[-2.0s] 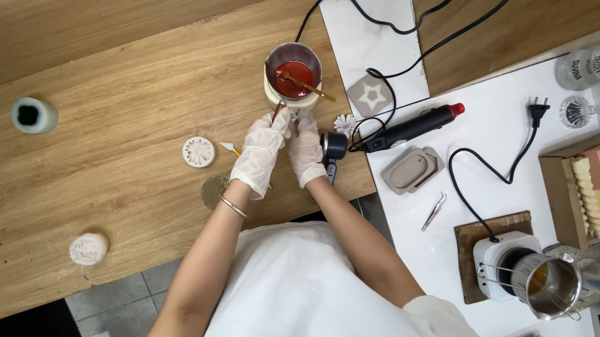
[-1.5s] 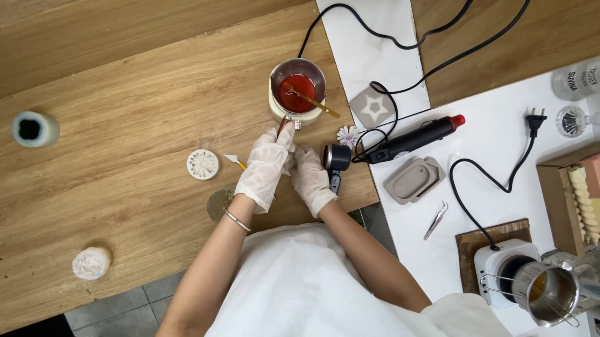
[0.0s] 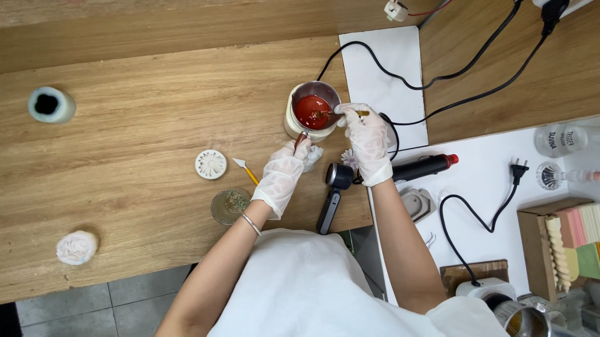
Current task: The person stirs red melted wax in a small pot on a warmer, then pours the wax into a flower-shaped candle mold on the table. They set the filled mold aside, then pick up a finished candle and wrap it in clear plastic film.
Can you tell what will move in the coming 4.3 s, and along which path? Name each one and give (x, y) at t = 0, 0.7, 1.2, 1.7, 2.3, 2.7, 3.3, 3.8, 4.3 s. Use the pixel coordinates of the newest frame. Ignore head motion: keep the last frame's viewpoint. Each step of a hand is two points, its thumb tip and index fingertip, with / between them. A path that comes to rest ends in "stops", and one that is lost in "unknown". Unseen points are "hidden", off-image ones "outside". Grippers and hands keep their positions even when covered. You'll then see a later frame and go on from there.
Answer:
small steel pot with wooden handle: (315, 107) (211, 135) (191, 150) stops
long gold stirring spoon: (339, 113) (249, 141) (225, 156) stops
left hand: (308, 142)/(314, 149) (206, 178)/(205, 180) (190, 189)/(184, 196) stops
right hand: (346, 110)/(339, 109) (260, 154)/(252, 141) (229, 167)/(224, 154) (229, 169)/(224, 157) stops

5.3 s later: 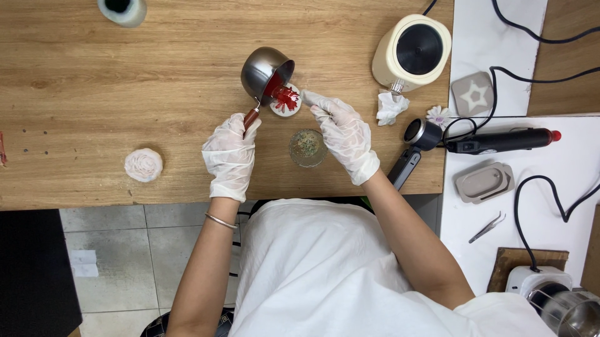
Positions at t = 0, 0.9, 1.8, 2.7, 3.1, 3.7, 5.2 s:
small steel pot with wooden handle: (267, 76) (273, 75) (284, 77) (292, 73) (293, 74) (284, 76) (282, 79)
long gold stirring spoon: (302, 96) (304, 91) (310, 92) (320, 100) (321, 101) (313, 95) (370, 119)
left hand: (258, 122)/(247, 124) (262, 122)/(250, 120) (266, 124)/(256, 121) stops
right hand: (312, 108)/(305, 95) (316, 107)/(309, 91) (324, 109)/(318, 94) (327, 107)/(322, 92) (327, 108)/(323, 93) (320, 108)/(314, 92) (385, 143)/(381, 134)

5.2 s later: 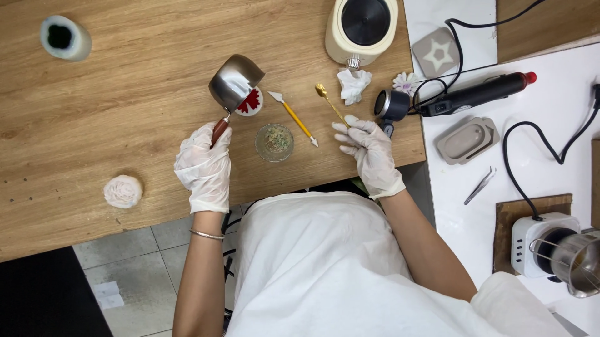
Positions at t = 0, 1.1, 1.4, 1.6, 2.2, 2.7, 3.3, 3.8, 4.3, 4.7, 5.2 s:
small steel pot with wooden handle: (235, 83) (225, 84) (220, 76) (209, 66) (216, 23) (369, 6) (356, 4) stops
long gold stirring spoon: (335, 108) (313, 124) stops
crumpled white tissue: (353, 85) (349, 85) (257, 71) (234, 72) (292, 122) (398, 133) (344, 125) (264, 98) (273, 93) (295, 142) (263, 112)
ribbed glass with dried flowers: (275, 142) (275, 142) (275, 142) (275, 142) (275, 142) (275, 142) (275, 142) (267, 143) (239, 152) (228, 160) (227, 165)
left hand: (227, 130)/(217, 125) (224, 132)/(216, 130) (226, 130)/(217, 125) (227, 128)/(218, 124) (231, 92)/(232, 93) (347, 52)/(350, 73) (327, 100)/(297, 68) (285, 151)/(246, 117) (261, 160)/(217, 130) (253, 182)/(194, 138) (241, 194)/(209, 145)
right hand: (355, 130)/(350, 121) (348, 88)/(352, 74) (257, 81)/(264, 87) (234, 68)/(253, 65) (299, 118)/(309, 114) (401, 138)/(398, 132) (340, 122)/(339, 118) (265, 100)/(266, 95) (270, 108)/(271, 107) (304, 144)/(299, 140) (271, 112)/(268, 116)

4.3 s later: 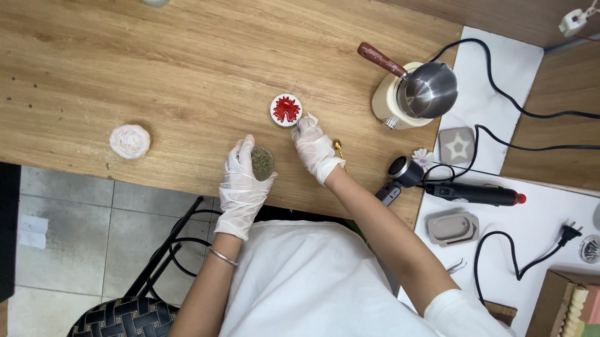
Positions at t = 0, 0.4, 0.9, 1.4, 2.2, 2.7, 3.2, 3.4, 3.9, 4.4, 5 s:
crumpled white tissue: (307, 122) (314, 173) (299, 135) (296, 179) (306, 164) stops
ribbed glass with dried flowers: (261, 163) (246, 169) (227, 163) stops
left hand: (275, 177)/(249, 136) (262, 196)/(227, 136) (243, 200)/(233, 144) (231, 201)/(219, 149) (235, 237)/(211, 207) (224, 125)/(206, 111) unknown
right hand: (297, 132)/(297, 131) (317, 177)/(314, 172) (300, 138)/(295, 140) (299, 186)/(292, 181) (207, 195)/(237, 112) (168, 152)/(156, 120) outside outside unknown

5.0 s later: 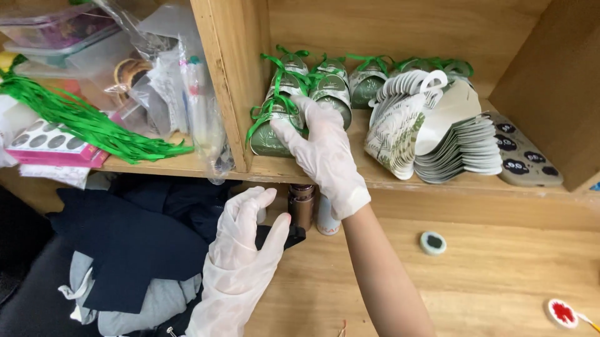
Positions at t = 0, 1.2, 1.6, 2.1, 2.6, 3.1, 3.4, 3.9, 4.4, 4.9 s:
green and white paper gift box: (275, 129) outside outside outside outside outside outside (319, 318) (338, 313) (346, 319)
green ribbon: (274, 105) (365, 309) (353, 314) (352, 321) outside (339, 336) (344, 265) (336, 258) stops
left hand: (287, 224)/(271, 192) (357, 336)/(345, 304) outside/(362, 320) outside/(350, 330) outside (335, 335)/(335, 326) outside/(305, 314) outside/(313, 291) (333, 310)/(327, 288) (350, 332)/(332, 282)
right hand: (280, 126)/(296, 101) (441, 302)/(431, 283) (371, 330)/(370, 318) outside/(368, 335) (373, 325)/(371, 318) outside/(342, 333) (371, 255)/(372, 251) (347, 304)/(335, 298) (364, 316)/(351, 318) (355, 319)/(362, 305)

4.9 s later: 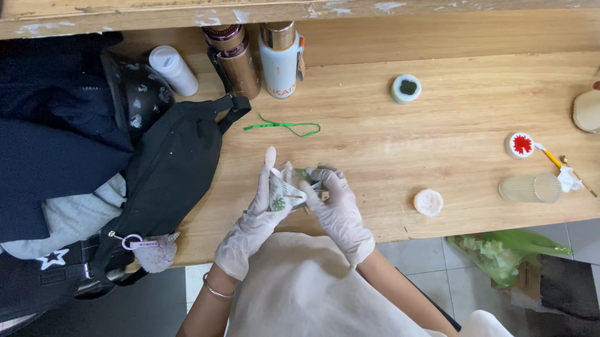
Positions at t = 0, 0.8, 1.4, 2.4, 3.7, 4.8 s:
green and white paper gift box: (292, 191) (293, 183) (288, 190) (260, 190) stops
pale candle in clear plastic wrap: hidden (293, 181) (337, 181) (316, 196) (312, 204) (333, 209)
left hand: (295, 204)/(272, 156) (274, 182)/(278, 174) (274, 191)/(273, 185) (320, 213)/(313, 187) (306, 200)/(294, 179) (328, 201)/(315, 176)
right hand: (301, 191)/(310, 175) (343, 194)/(324, 173) (337, 189)/(339, 182) (331, 198)/(327, 195) (334, 206)/(334, 195) (351, 211)/(342, 208)

